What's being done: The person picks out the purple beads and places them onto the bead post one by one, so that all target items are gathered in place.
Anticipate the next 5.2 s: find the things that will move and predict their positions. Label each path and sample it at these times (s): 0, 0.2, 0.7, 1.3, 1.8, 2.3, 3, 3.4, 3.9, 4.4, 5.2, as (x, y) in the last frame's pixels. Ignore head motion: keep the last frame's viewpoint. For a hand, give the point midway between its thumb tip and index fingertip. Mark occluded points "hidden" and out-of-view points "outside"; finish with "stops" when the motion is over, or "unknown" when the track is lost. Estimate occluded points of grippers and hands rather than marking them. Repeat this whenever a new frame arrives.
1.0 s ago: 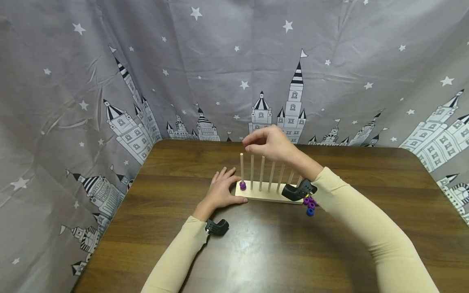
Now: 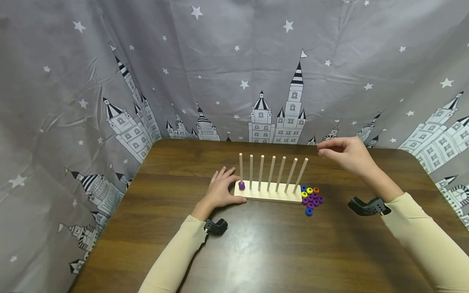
right hand: (308, 150) (314, 159) (316, 177) (313, 190) (312, 194) (311, 198) (310, 199) (311, 199) (311, 199) (312, 197) (313, 193)

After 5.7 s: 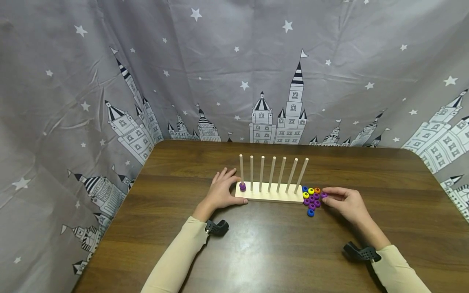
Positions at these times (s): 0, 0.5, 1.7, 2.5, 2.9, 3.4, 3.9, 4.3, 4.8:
purple bead: (324, 195) (323, 195) (321, 170) (308, 143) (296, 141) (278, 141) (262, 142) (248, 144) (241, 149)
right hand: (313, 195) (312, 195) (310, 170) (297, 144) (285, 141) (267, 141) (252, 143) (237, 145) (231, 150)

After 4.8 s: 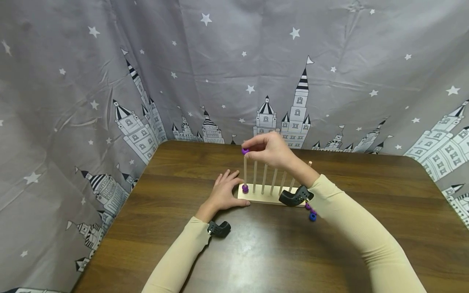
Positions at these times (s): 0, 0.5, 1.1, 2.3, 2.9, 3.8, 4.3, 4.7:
purple bead: (245, 151) (245, 154) (245, 156) (245, 159) (245, 185) stops
right hand: (236, 152) (236, 155) (236, 158) (236, 159) (236, 159) (255, 150) (298, 148) (317, 165)

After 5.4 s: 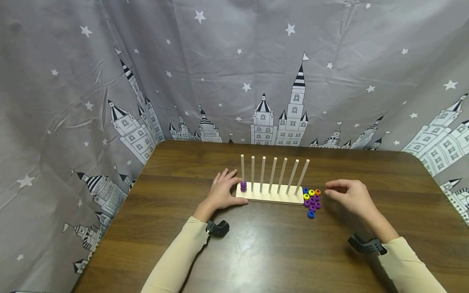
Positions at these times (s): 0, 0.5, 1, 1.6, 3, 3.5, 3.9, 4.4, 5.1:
right hand: (316, 188) (313, 198) (310, 201) (307, 205) (311, 202) (311, 201) (310, 201) (311, 202) (310, 198)

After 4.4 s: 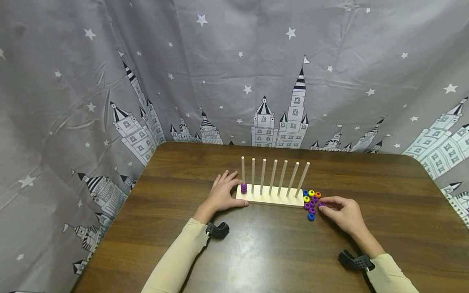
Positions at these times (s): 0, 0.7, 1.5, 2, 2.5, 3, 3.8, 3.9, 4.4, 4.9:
purple bead: (322, 204) (322, 200) (324, 174) (316, 151) (296, 146) (274, 146) (246, 150) (245, 152) (243, 155) (242, 157)
right hand: (311, 204) (311, 200) (313, 174) (304, 153) (285, 147) (264, 146) (236, 152) (235, 152) (233, 155) (232, 157)

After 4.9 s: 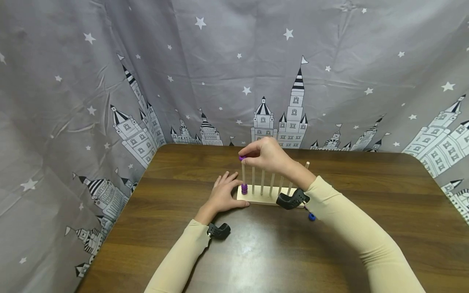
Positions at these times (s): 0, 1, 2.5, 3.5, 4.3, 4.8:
purple bead: (242, 158) (242, 160) (244, 183) stops
right hand: (232, 158) (233, 161) (233, 160) (298, 152) (309, 188) (307, 197)

